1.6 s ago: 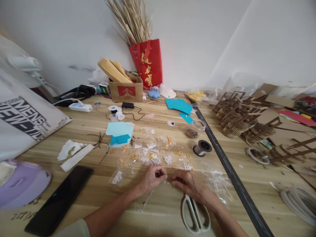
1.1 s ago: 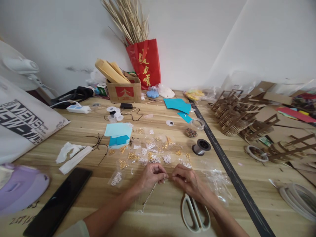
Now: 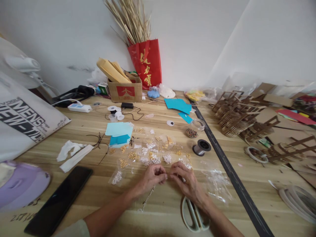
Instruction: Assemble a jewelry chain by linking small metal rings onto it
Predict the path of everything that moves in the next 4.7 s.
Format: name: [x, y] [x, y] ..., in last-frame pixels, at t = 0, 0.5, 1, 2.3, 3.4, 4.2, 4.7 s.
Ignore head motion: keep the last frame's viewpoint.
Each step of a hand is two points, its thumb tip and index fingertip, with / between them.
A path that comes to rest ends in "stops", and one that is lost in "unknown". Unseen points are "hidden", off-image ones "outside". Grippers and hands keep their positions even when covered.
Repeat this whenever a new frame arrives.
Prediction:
thin beaded jewelry chain with ring ends: [151, 193] [150, 195] [151, 191] [152, 191] [151, 191] [149, 199] [148, 200]
right hand: [171, 175]/[169, 177] [169, 174]/[168, 177] [174, 175]/[169, 169] [169, 177]/[166, 178] [167, 178]/[166, 180] [168, 173]/[166, 174] [167, 175]/[165, 176]

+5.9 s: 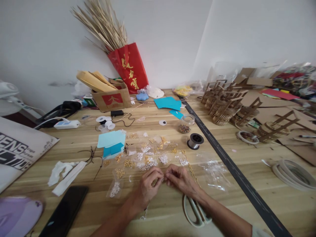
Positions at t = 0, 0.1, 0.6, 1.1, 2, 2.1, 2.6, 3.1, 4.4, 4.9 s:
thin beaded jewelry chain with ring ends: [148, 205] [148, 205] [148, 205] [152, 195] [151, 195] [151, 195] [151, 196] [150, 199] [147, 209] [146, 210]
left hand: [161, 176]/[164, 182] [161, 176]/[164, 182] [161, 177]/[163, 184] [163, 175]/[162, 177] [166, 176]/[161, 179] [166, 176]/[161, 177] [164, 178]/[162, 178] [160, 178]/[162, 182] [163, 182]/[167, 184] [165, 184]/[166, 185]
right hand: [165, 174]/[166, 180] [165, 173]/[167, 180] [170, 170]/[171, 175] [168, 173]/[170, 178] [167, 183]/[159, 182] [168, 181]/[160, 180] [166, 177]/[163, 182] [166, 180]/[161, 182] [163, 176]/[166, 180] [163, 178]/[166, 182]

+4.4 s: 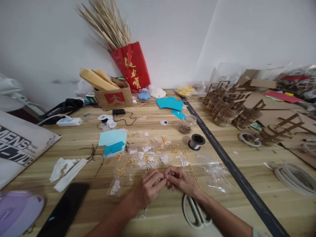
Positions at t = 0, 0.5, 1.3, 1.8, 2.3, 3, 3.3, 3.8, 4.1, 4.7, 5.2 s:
thin beaded jewelry chain with ring ends: [147, 208] [146, 209] [149, 200] [152, 194] [152, 194] [152, 193] [152, 194] [146, 208] [146, 210] [145, 212] [144, 214]
left hand: [163, 181]/[167, 184] [165, 184]/[167, 185] [161, 177]/[163, 180] [165, 176]/[163, 179] [166, 179]/[164, 180] [165, 177]/[164, 179] [164, 176]/[164, 178] [163, 175]/[165, 177] [163, 175]/[165, 178] [163, 176]/[165, 178] [162, 177]/[167, 177]
right hand: [164, 176]/[166, 180] [164, 177]/[166, 181] [165, 177]/[166, 180] [166, 175]/[165, 180] [167, 177]/[164, 182] [166, 177]/[162, 178] [165, 177]/[160, 175] [166, 175]/[159, 174] [166, 176]/[161, 176] [167, 176]/[165, 179] [167, 177]/[167, 180]

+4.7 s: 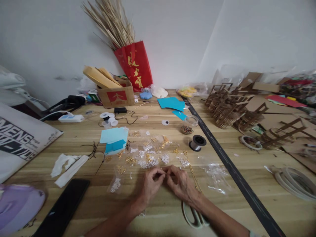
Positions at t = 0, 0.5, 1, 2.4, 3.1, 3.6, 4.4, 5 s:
thin beaded jewelry chain with ring ends: [145, 211] [144, 212] [144, 212] [152, 193] stops

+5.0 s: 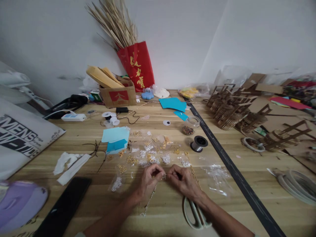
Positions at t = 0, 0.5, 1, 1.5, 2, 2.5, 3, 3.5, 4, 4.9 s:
thin beaded jewelry chain with ring ends: [153, 193] [153, 192] [154, 192] [151, 199] [151, 197] [151, 196] [147, 206] [150, 198] [151, 196] [152, 194]
left hand: [164, 173]/[163, 177] [165, 171]/[163, 175] [164, 171]/[163, 175] [160, 176]/[161, 179] [164, 174]/[163, 178] [165, 176]/[165, 179] [164, 179]/[165, 183] [167, 178]/[168, 180] [169, 181]/[165, 180] [169, 178]/[166, 179]
right hand: [168, 175]/[171, 180] [169, 175]/[171, 180] [168, 173]/[170, 180] [166, 179]/[169, 186] [166, 177]/[170, 179] [167, 176]/[165, 173] [167, 178]/[169, 182] [169, 174]/[170, 179] stops

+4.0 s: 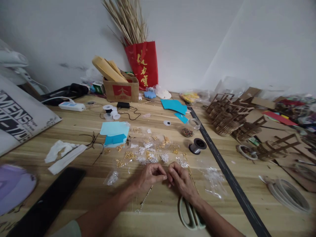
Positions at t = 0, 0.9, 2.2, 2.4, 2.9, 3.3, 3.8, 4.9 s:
left hand: [168, 179]/[164, 178] [168, 175]/[164, 176] [167, 174]/[163, 176] [167, 174]/[163, 176] [167, 175]/[165, 178] [166, 172]/[163, 175] stops
right hand: [170, 168]/[171, 176] [169, 169]/[168, 175] [166, 176]/[163, 173] [167, 175]/[165, 177] [167, 172]/[169, 176] [173, 167]/[172, 167] [174, 169]/[173, 172] [166, 173]/[166, 173]

